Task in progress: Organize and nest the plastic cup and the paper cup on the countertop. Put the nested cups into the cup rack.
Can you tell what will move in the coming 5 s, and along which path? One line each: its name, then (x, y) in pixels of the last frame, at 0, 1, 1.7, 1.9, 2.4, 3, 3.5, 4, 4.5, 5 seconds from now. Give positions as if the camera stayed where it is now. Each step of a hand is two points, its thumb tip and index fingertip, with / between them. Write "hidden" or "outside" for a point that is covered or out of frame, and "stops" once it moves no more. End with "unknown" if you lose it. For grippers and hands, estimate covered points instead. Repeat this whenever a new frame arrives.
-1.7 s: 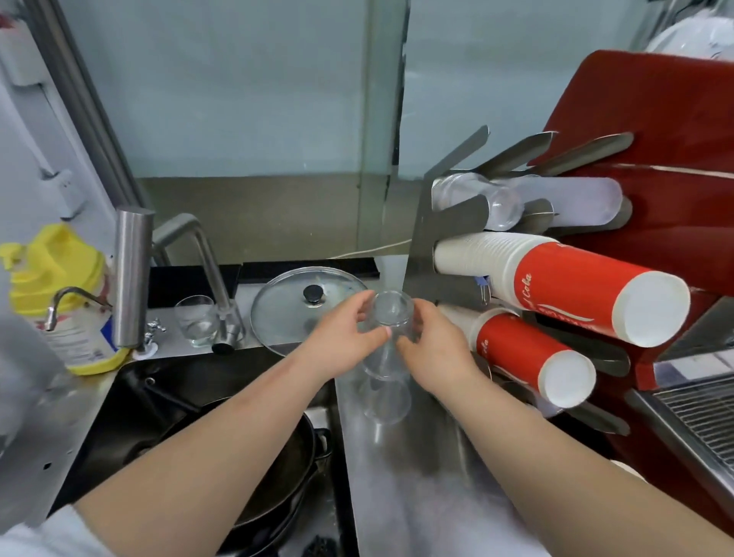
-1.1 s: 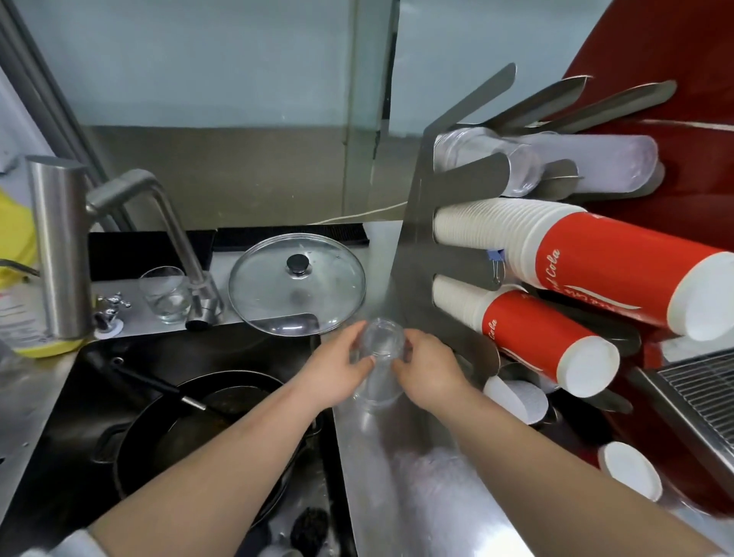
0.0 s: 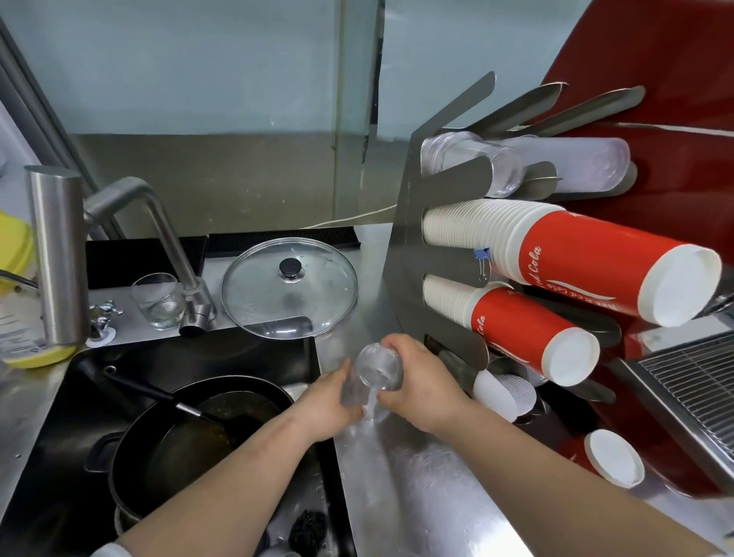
clear plastic cup: (374, 374) (376, 275) (692, 82) outside outside (657, 234) (624, 226) (596, 232) (566, 242) (549, 233)
left hand: (366, 413)/(356, 360) (392, 344)/(353, 259) (680, 172)/outside outside outside (725, 241)/outside (671, 225)/(692, 193) (650, 219)/(662, 195) (621, 221)/(622, 213) (607, 220)/(607, 215)
right hand: (381, 391)/(381, 345) (398, 303)/(421, 203) outside outside outside (723, 271)/outside (683, 255)/(730, 182) (649, 254)/(693, 186) (606, 258)/(632, 196) (588, 248)/(601, 202)

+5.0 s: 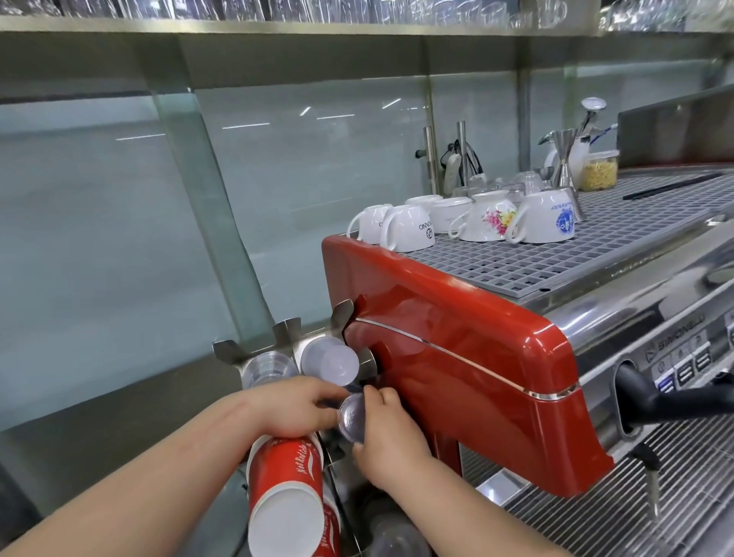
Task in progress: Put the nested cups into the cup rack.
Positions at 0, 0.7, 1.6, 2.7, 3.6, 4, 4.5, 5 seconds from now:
clear plastic cup: (353, 417) (347, 424) (357, 435) stops
left hand: (341, 417)/(359, 402) (322, 428)/(342, 417) outside outside outside outside outside outside
right hand: (356, 436)/(363, 386) (352, 443)/(357, 417) outside/(388, 553) outside outside outside outside outside

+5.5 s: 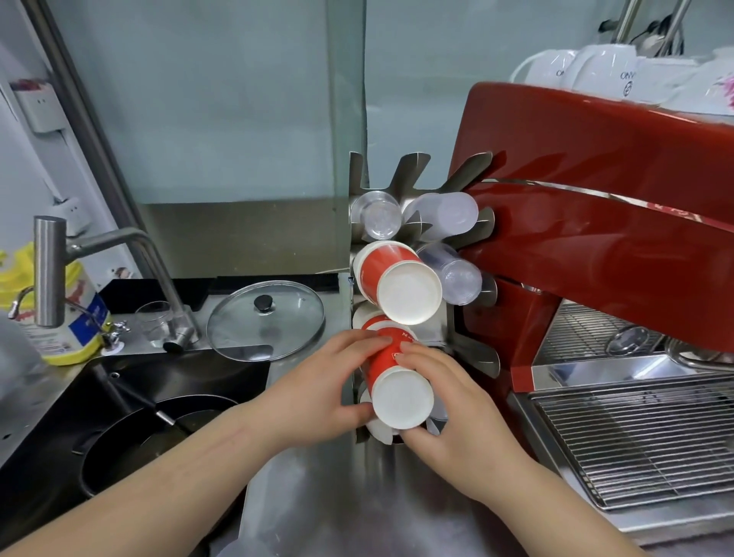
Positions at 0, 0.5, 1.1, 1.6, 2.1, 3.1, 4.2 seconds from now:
red paper cup: (397, 382) (396, 367) (394, 359) (396, 360) (389, 350) stops
frosted plastic cup: (243, 549) (243, 549) (243, 549) (243, 549) (243, 549) outside (231, 537)
left hand: (385, 405)/(392, 332) (385, 387)/(393, 317) (382, 378)/(392, 311) (380, 380)/(394, 314) (355, 373)/(365, 341) outside outside/(271, 478)
right hand: (394, 422)/(392, 353) (394, 397)/(392, 338) (389, 385)/(388, 331) (387, 386)/(391, 326) (401, 407)/(426, 417) outside/(229, 515) outside/(228, 491)

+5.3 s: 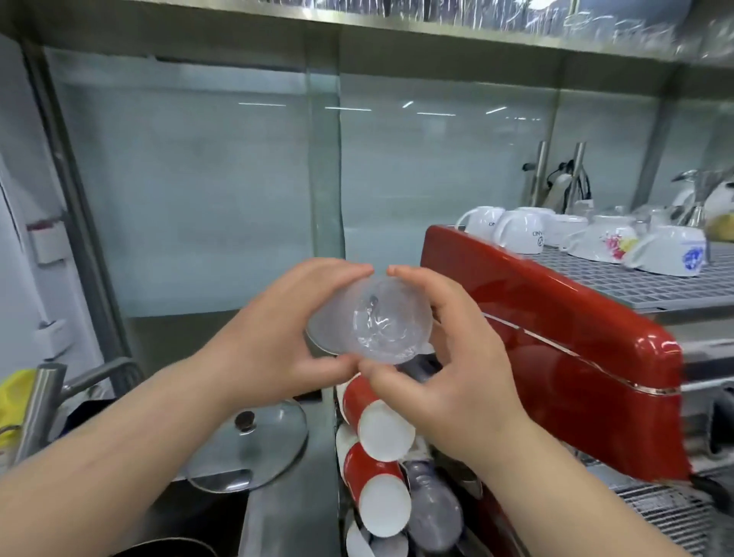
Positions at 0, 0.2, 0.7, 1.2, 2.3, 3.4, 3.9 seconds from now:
frosted plastic cup: (373, 318) (419, 298) (447, 304) (441, 312) (421, 323) (418, 330) (412, 325)
left hand: (363, 362)/(372, 270) (399, 331)/(406, 256) (433, 331)/(453, 281) (427, 338)/(444, 295) (411, 336)/(422, 304) (413, 340)/(419, 310) (403, 346)/(410, 320)
right hand: (365, 358)/(391, 267) (407, 330)/(444, 253) (439, 332)/(460, 276) (432, 337)/(448, 293) (423, 341)/(433, 301) (422, 350)/(429, 314) (421, 333)/(419, 329)

